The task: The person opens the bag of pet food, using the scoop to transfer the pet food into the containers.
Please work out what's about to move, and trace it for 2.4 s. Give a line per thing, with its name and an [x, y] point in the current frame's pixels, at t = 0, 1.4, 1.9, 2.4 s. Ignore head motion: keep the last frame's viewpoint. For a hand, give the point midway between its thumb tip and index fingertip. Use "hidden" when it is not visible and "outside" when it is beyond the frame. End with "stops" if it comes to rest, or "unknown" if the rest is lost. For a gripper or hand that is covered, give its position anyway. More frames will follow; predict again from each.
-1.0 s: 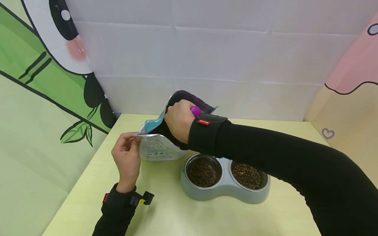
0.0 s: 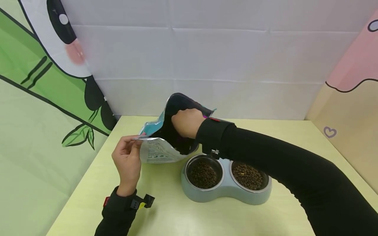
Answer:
purple plastic scoop: [204, 117] [177, 138] [177, 137] [177, 134]
right hand: [176, 126] [170, 133] [171, 133] [172, 130]

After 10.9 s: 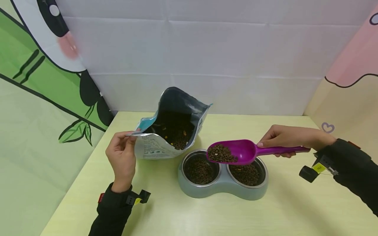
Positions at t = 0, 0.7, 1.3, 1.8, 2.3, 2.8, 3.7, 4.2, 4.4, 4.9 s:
purple plastic scoop: [248, 151] [238, 158] [235, 157] [234, 155] [238, 154] [238, 154] [271, 146] [278, 149] stops
right hand: [255, 149] [242, 155] [239, 154] [237, 152] [241, 151] [242, 151] [277, 144] [282, 146] stops

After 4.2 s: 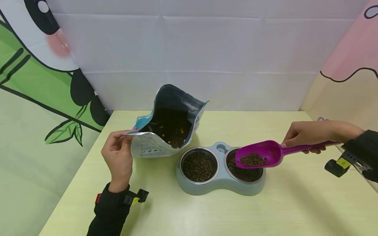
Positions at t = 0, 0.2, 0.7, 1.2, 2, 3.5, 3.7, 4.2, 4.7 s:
purple plastic scoop: [274, 153] [274, 152] [271, 152] [272, 147] [271, 145] [280, 133] [283, 134] [284, 142] [279, 146]
right hand: [278, 149] [278, 150] [276, 150] [277, 146] [278, 144] [283, 142] [285, 145] [285, 154] [281, 158]

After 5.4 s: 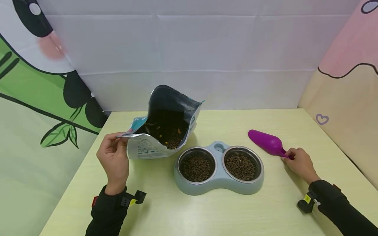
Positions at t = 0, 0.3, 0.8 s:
right hand: [278, 158] [275, 149] unknown

